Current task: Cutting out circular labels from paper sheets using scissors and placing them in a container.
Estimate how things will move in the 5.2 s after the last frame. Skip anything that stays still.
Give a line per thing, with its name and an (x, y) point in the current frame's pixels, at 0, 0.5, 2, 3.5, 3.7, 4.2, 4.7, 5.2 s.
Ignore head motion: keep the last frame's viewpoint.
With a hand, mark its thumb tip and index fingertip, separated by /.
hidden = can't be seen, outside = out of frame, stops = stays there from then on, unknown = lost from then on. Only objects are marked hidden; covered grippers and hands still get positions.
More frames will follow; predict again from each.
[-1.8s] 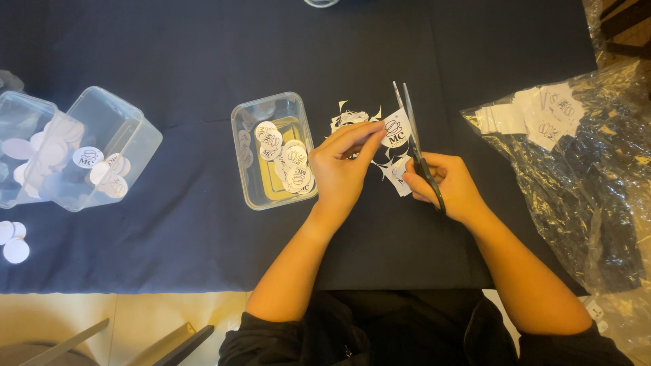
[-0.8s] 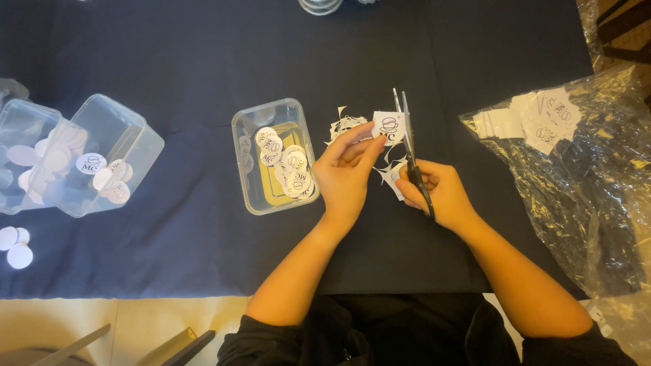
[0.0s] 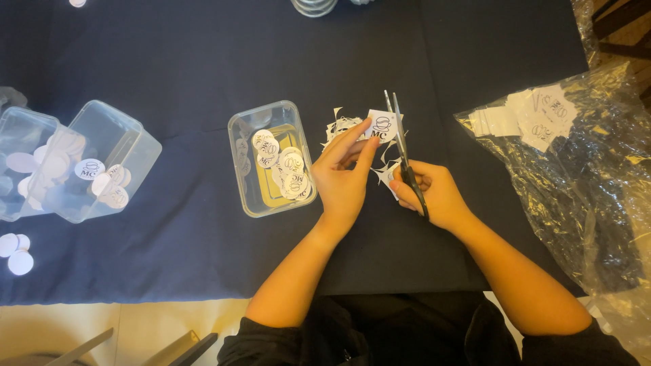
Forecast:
left hand: (376, 140)/(366, 118) (374, 138)/(364, 117) (388, 151)/(374, 134) (383, 147)/(371, 128) stops

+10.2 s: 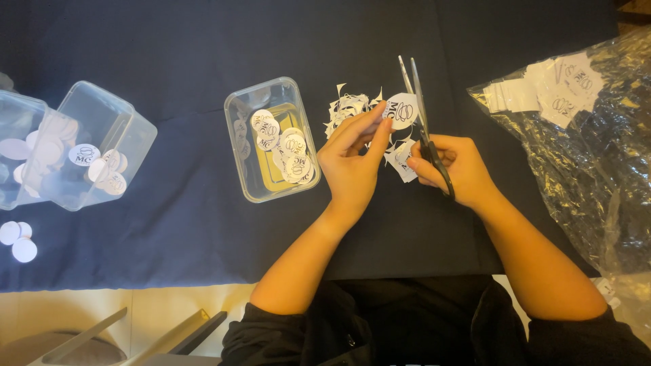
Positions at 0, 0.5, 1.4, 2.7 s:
white paper label with MC logo: (401, 111) (396, 111) (395, 115) (393, 122)
right hand: (407, 163)/(411, 163) (406, 165)/(411, 167) (407, 164)/(413, 167) (405, 170)/(418, 175)

